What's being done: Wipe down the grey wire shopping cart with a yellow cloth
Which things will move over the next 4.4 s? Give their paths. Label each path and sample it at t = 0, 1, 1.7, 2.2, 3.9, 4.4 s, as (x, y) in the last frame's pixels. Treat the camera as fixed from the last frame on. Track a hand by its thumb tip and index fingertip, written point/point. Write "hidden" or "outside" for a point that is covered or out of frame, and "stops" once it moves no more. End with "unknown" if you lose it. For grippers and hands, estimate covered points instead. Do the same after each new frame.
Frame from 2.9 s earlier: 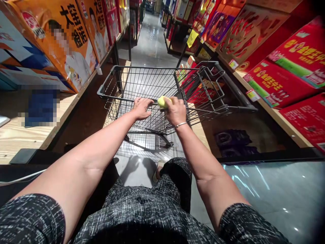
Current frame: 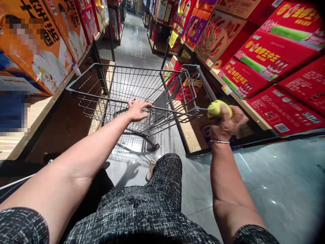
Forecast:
yellow cloth: (218, 109) (195, 110) (161, 104) (161, 94) (100, 132) (208, 110)
left hand: (148, 114)/(152, 108) (147, 105)/(149, 105) (149, 119)/(149, 119) (131, 108)/(135, 113) (122, 108)/(125, 106) (110, 106)/(116, 97)
right hand: (217, 115)/(222, 103) (200, 118)/(194, 107) (170, 101)/(160, 101) (164, 97)/(162, 97) (124, 137)/(90, 132) (211, 121)/(211, 107)

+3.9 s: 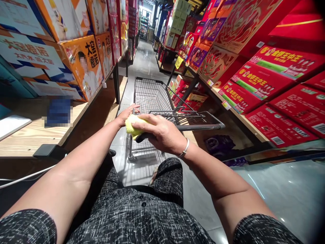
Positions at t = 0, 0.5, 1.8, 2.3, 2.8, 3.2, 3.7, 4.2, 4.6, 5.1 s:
yellow cloth: (135, 126) (210, 120) (178, 122) (194, 128) (180, 118) (165, 119) (159, 112) (154, 111) (146, 110) (140, 109)
left hand: (140, 114)/(141, 113) (135, 111)/(138, 105) (111, 107)/(112, 95) (143, 124)/(144, 116) (129, 105)/(127, 104) (128, 98)/(128, 96) (155, 123)/(148, 120) (137, 108)/(133, 109) (123, 101)/(123, 100) (126, 101)/(122, 98)
right hand: (149, 132)/(131, 125) (213, 128)/(212, 117) (179, 134)/(175, 117) (200, 134)/(190, 125) (185, 124)/(180, 116) (173, 127)/(165, 119) (167, 117)/(158, 113) (160, 114)/(153, 111) (152, 113)/(145, 109) (145, 115)/(137, 109)

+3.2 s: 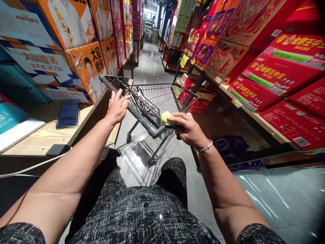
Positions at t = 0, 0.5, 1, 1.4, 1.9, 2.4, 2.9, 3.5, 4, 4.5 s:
grey wire shopping cart: (155, 112) (158, 109) (158, 110) (157, 109) (155, 114) (156, 116) (154, 116) (156, 122) (159, 119) (154, 114)
yellow cloth: (167, 119) (162, 113) (157, 111) (149, 110) (142, 110) (137, 88) (144, 127) (140, 107) (143, 102) (149, 122)
left hand: (130, 100)/(131, 97) (157, 124)/(150, 121) (139, 109)/(135, 110) (125, 102)/(126, 101) (129, 102)/(124, 99) (120, 101)/(119, 94) (120, 99)/(119, 90) (118, 97)/(120, 88) (118, 92)/(114, 77) (117, 92)/(105, 79)
right hand: (176, 127)/(166, 119) (170, 117)/(161, 114) (163, 115)/(156, 111) (155, 113)/(148, 109) (147, 116)/(140, 110) (140, 95)/(135, 83) (148, 126)/(144, 127) (146, 106)/(140, 104) (149, 103)/(144, 100) (153, 122)/(149, 121)

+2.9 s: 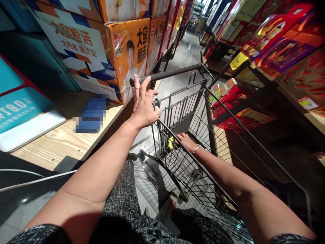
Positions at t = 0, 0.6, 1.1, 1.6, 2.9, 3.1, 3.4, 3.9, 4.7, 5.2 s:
grey wire shopping cart: (203, 149) (199, 155) (202, 147) (194, 136) (200, 136) (198, 135) (198, 138) (206, 144) (202, 145) (197, 142)
yellow cloth: (171, 142) (174, 118) (179, 111) (176, 134) (193, 126) (190, 141) (168, 149) (176, 129) (219, 122) (193, 155)
left hand: (157, 107)/(159, 95) (154, 102)/(159, 90) (155, 94)/(156, 74) (153, 93)/(143, 73) (174, 116)/(174, 106) (173, 115)/(174, 107) (174, 113)/(172, 105) (185, 116)/(183, 109) (187, 120)/(184, 115) (186, 116)/(181, 112)
right hand: (177, 143)/(171, 143) (182, 119)/(175, 113) (187, 115)/(182, 109) (182, 136)/(176, 133) (196, 129)/(194, 127) (191, 145)/(190, 140) (170, 157)/(166, 149) (174, 141)/(174, 123) (221, 130)/(218, 121) (195, 162)/(193, 156)

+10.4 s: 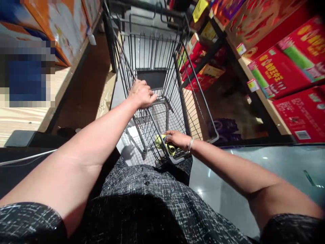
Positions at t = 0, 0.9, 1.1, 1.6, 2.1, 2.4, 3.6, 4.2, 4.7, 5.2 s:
grey wire shopping cart: (162, 95) (171, 102) (178, 104) (188, 110) (186, 110) (200, 119) (173, 102) (169, 93) (179, 96) (172, 91)
yellow cloth: (164, 143) (182, 132) (202, 130) (230, 127) (242, 125) (234, 109) (109, 134) (148, 118) (138, 117) (153, 102)
left hand: (158, 95)/(151, 97) (179, 101)/(163, 106) (192, 110)/(177, 110) (213, 138)/(202, 126) (199, 130)/(199, 113) (142, 93)/(136, 92) (48, 122)/(122, 94) (119, 110)/(131, 101) (68, 110)/(124, 103) (151, 116)/(144, 95)
right hand: (165, 142)/(161, 138) (187, 142)/(190, 129) (203, 139)/(210, 126) (230, 135)/(236, 124) (239, 131)/(247, 122) (229, 120)/(240, 107) (128, 135)/(96, 149) (154, 119)/(145, 118) (144, 120)/(135, 122) (161, 115)/(156, 98)

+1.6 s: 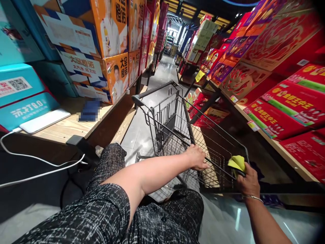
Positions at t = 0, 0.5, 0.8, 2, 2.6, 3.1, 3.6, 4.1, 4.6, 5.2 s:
grey wire shopping cart: (188, 139) (190, 142) (193, 144) (166, 125) (165, 121) (171, 122) (170, 121) (170, 119) (170, 119) (173, 119)
yellow cloth: (237, 164) (249, 163) (231, 143) (130, 136) (153, 139) (147, 136) (158, 127) (179, 126) (154, 137) (161, 126)
left hand: (212, 168)/(203, 156) (192, 152)/(193, 139) (152, 121)/(148, 120) (112, 124)/(140, 119) (137, 126)/(144, 124) (120, 120)/(139, 125) (155, 136)/(152, 122) (152, 147)/(152, 124) (157, 148)/(151, 124) (155, 133)/(152, 116)
right hand: (238, 172)/(242, 161) (248, 169)/(254, 160) (229, 154)/(235, 141) (138, 142)/(125, 138) (158, 141)/(151, 139) (150, 140)/(143, 139) (163, 138)/(160, 125) (181, 135)/(181, 123) (155, 141)/(151, 139) (164, 128)/(160, 123)

